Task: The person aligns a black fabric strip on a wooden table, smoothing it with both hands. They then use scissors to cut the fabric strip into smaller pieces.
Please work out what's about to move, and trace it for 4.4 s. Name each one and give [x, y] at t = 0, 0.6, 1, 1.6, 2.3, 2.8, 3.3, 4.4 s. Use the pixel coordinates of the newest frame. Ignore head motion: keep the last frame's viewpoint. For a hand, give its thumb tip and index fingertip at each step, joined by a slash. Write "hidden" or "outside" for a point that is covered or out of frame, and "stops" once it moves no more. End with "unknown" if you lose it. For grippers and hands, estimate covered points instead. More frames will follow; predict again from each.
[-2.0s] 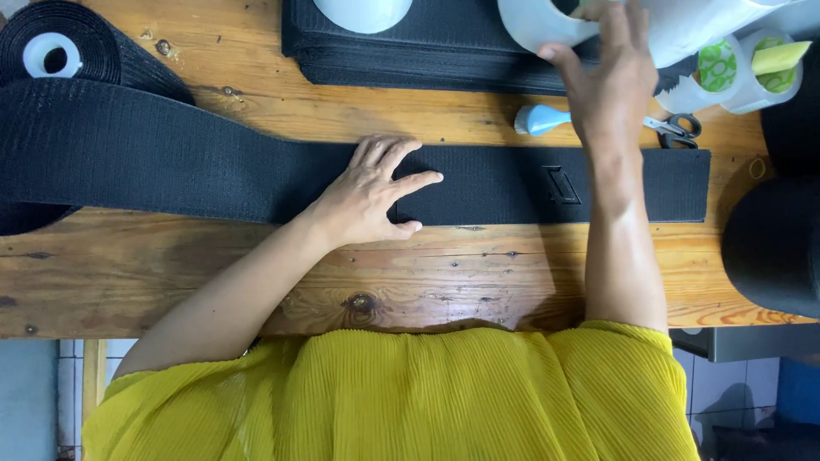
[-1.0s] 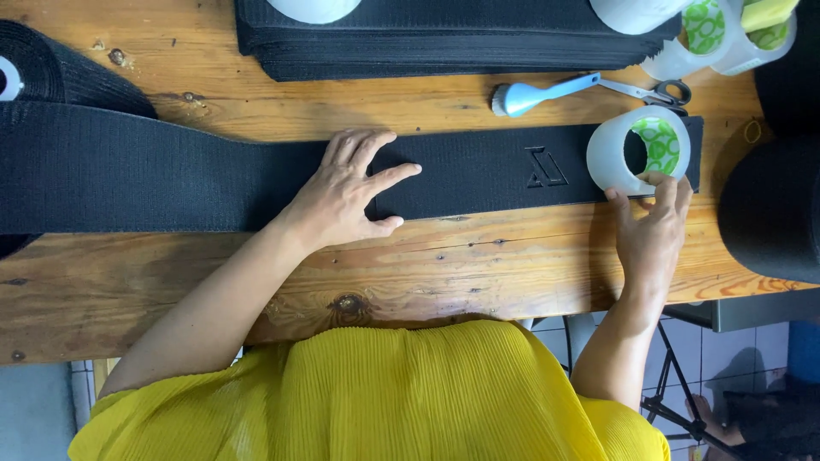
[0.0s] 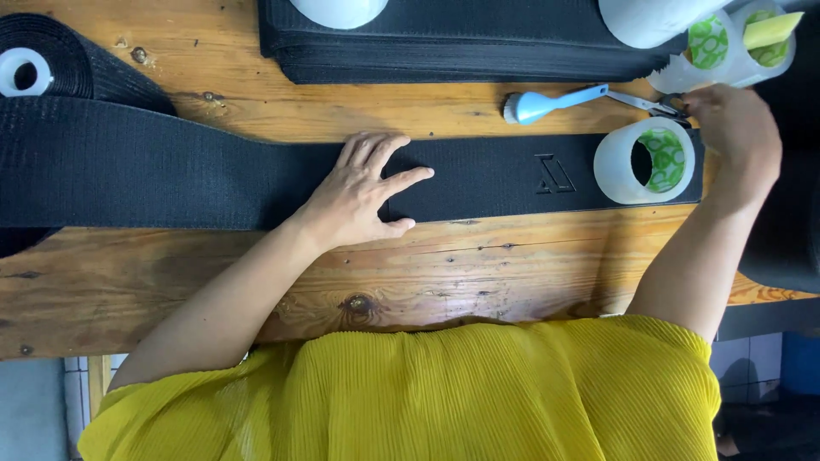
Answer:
black-handled scissors: [651, 105] [655, 109] [650, 116] [746, 100] [510, 159] [449, 196] [417, 137] [425, 123]
left hand: [411, 221]/[429, 169] [410, 222]/[429, 170] [411, 223]/[428, 170] [411, 221]/[430, 169] [405, 224]/[422, 176] [405, 228]/[408, 140] [403, 227]/[402, 125] [389, 219]/[399, 126]
right hand: [694, 105]/[680, 100] [688, 111]/[694, 105] [682, 121]/[684, 105] [760, 111]/[780, 89] [500, 175]/[486, 194] [462, 210]/[445, 246] [431, 155]/[426, 188] [434, 152]/[431, 182]

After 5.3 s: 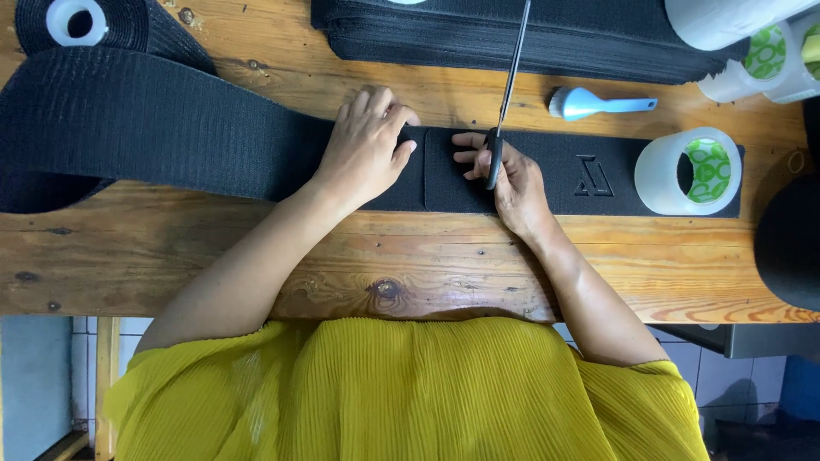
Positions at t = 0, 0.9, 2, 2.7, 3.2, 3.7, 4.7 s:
black-handled scissors: [501, 118] [502, 122] [499, 127] [501, 122] [501, 141] [476, 263] [523, 167]
left hand: [407, 146]/[410, 123] [407, 145]/[410, 105] [418, 197]/[426, 134] [417, 199]/[428, 130] [422, 203]/[430, 132] stops
right hand: [481, 145]/[475, 176] [484, 155]/[460, 158] [481, 153]/[476, 178] [478, 146]/[472, 174] [486, 177]/[478, 201] [486, 300]/[473, 326] [509, 203]/[488, 218]

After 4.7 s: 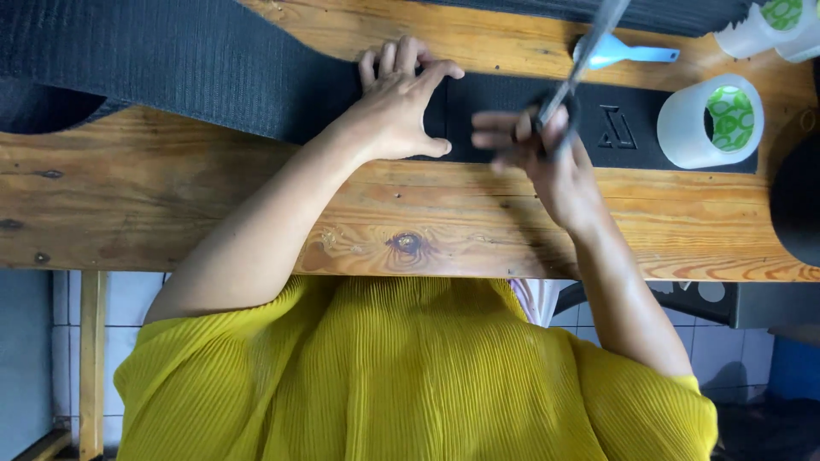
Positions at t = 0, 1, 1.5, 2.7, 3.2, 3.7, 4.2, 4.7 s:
black-handled scissors: [573, 79] [538, 78] [534, 76] [536, 79] [536, 81] [535, 79] stops
long black fabric strip: [304, 95] [309, 75] [312, 78] [316, 80] [318, 80] [315, 78] stops
left hand: [442, 148]/[453, 76] [455, 58]/[434, 76] [469, 73]/[436, 78] [469, 72]/[445, 79] [472, 74]/[453, 75] [460, 53]/[425, 74] [480, 83]/[446, 78] [469, 84]/[442, 84]
right hand: [560, 117]/[526, 148] [525, 104]/[481, 122] [517, 103]/[469, 114] [521, 103]/[471, 115] [522, 104]/[469, 116] [522, 103]/[470, 117] [519, 99]/[467, 116] [524, 98]/[498, 123]

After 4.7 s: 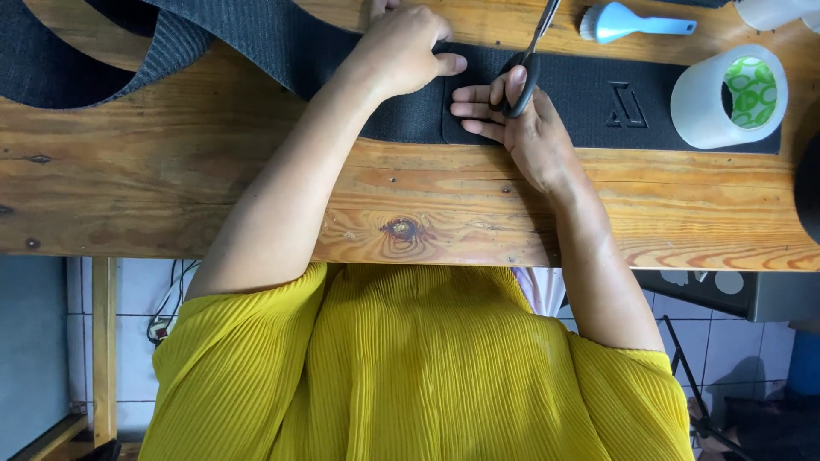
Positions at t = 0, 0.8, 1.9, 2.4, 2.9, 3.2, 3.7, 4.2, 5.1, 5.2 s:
black-handled scissors: [532, 49] [534, 49] [469, 208] [456, 199] [451, 190] [452, 188] [454, 182] stops
left hand: [468, 63]/[440, 64] [467, 64]/[437, 67] [467, 65]/[440, 63] [465, 64]/[434, 63] [466, 65]/[421, 62] [465, 63]/[436, 59] [463, 62]/[444, 49] [463, 61]/[444, 47] [463, 61]/[440, 54] [463, 59]/[430, 57]
right hand: [522, 73]/[496, 102] [522, 73]/[497, 107] [487, 230]/[469, 271] [470, 216]/[455, 258] [468, 211]/[447, 251] [466, 207]/[447, 249] [465, 195]/[450, 238] [458, 202]/[448, 245] [463, 201]/[451, 243] [466, 198]/[450, 240]

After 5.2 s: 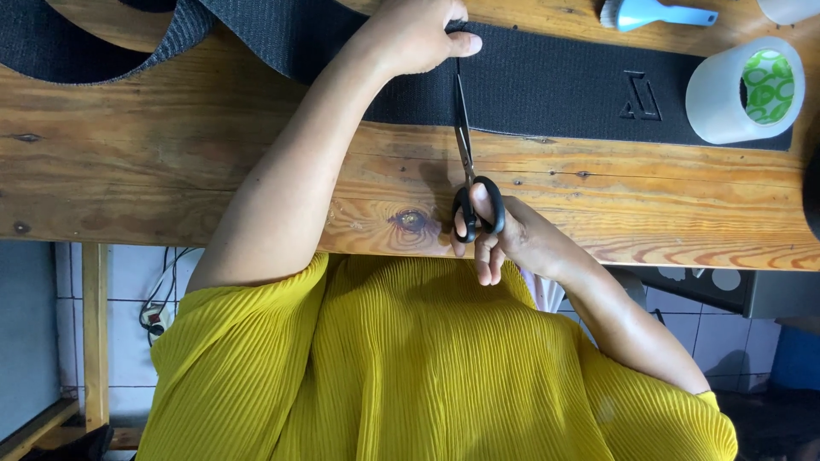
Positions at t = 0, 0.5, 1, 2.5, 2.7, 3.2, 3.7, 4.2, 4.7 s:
left hand: [479, 42]/[444, 39] [480, 42]/[463, 26] [480, 41]/[458, 42] [479, 42]/[463, 6] [479, 42]/[462, 9] stops

